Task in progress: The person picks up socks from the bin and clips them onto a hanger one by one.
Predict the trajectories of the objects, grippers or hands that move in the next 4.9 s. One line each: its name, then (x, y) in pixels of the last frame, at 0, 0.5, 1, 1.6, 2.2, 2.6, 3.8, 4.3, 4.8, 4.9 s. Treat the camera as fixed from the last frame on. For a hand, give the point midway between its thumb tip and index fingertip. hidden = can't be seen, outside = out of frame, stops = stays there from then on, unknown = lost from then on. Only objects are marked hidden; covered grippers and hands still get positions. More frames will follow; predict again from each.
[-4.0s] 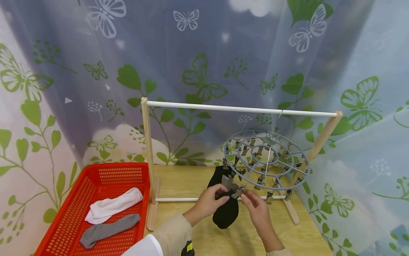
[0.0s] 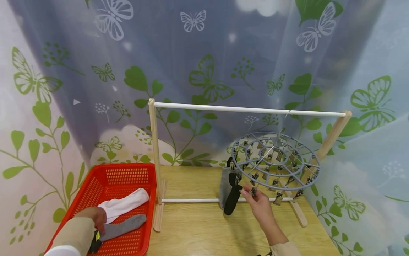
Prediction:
gray sock: (121, 228) (123, 226) (125, 225) (135, 214) (146, 200) (151, 198) (191, 202) (207, 208) (217, 213) (219, 213)

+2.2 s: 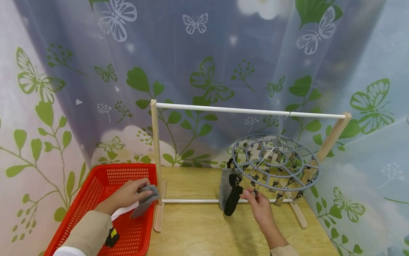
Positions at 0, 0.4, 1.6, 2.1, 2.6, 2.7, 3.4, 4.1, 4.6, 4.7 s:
gray sock: (146, 200) (152, 197) (192, 202) (207, 208) (217, 213) (219, 213) (233, 218) (240, 221) stops
left hand: (154, 189) (160, 184) (197, 184) (211, 191) (222, 196) (225, 197) (235, 202) (242, 203) (242, 199) (242, 198)

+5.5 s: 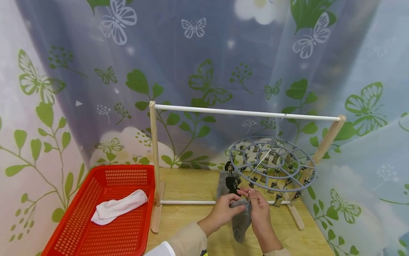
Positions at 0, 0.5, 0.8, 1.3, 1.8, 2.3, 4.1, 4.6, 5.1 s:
gray sock: (241, 221) (238, 219) (234, 218) (229, 210) (226, 205) (233, 204) stops
white sock: (119, 206) (119, 206) (119, 206) (119, 206) (119, 206) (119, 206) hidden hidden (134, 218)
left hand: (243, 201) (240, 200) (236, 198) (229, 194) (222, 192) (208, 189) unknown
right hand: (245, 185) (245, 185) (248, 186) (247, 199) (254, 191) (250, 185) (250, 187) (249, 189) (249, 191)

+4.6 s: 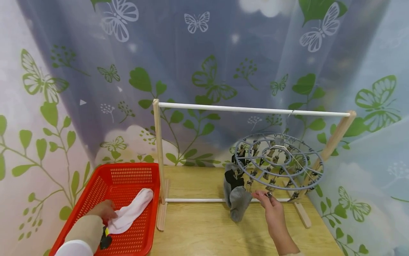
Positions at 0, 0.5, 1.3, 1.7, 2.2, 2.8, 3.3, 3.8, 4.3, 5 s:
white sock: hidden (139, 216) (144, 211) (146, 210) (143, 213) (148, 194) (157, 195) (162, 195) (165, 194) (192, 197)

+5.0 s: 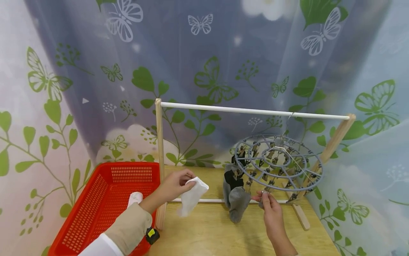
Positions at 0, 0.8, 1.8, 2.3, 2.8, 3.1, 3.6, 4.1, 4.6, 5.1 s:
white sock: (192, 196) (215, 211) (227, 215) (234, 214) (238, 211) (239, 212) stops
left hand: (197, 179) (220, 194) (231, 199) (237, 197) (241, 196) (243, 197) (246, 199) (247, 196) stops

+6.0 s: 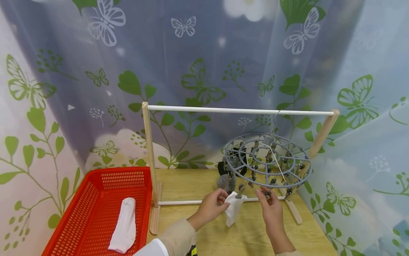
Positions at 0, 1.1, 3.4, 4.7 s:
white sock: (125, 225) (125, 225) (134, 217) (148, 202)
left hand: (228, 197) (173, 202) (132, 223) (155, 188)

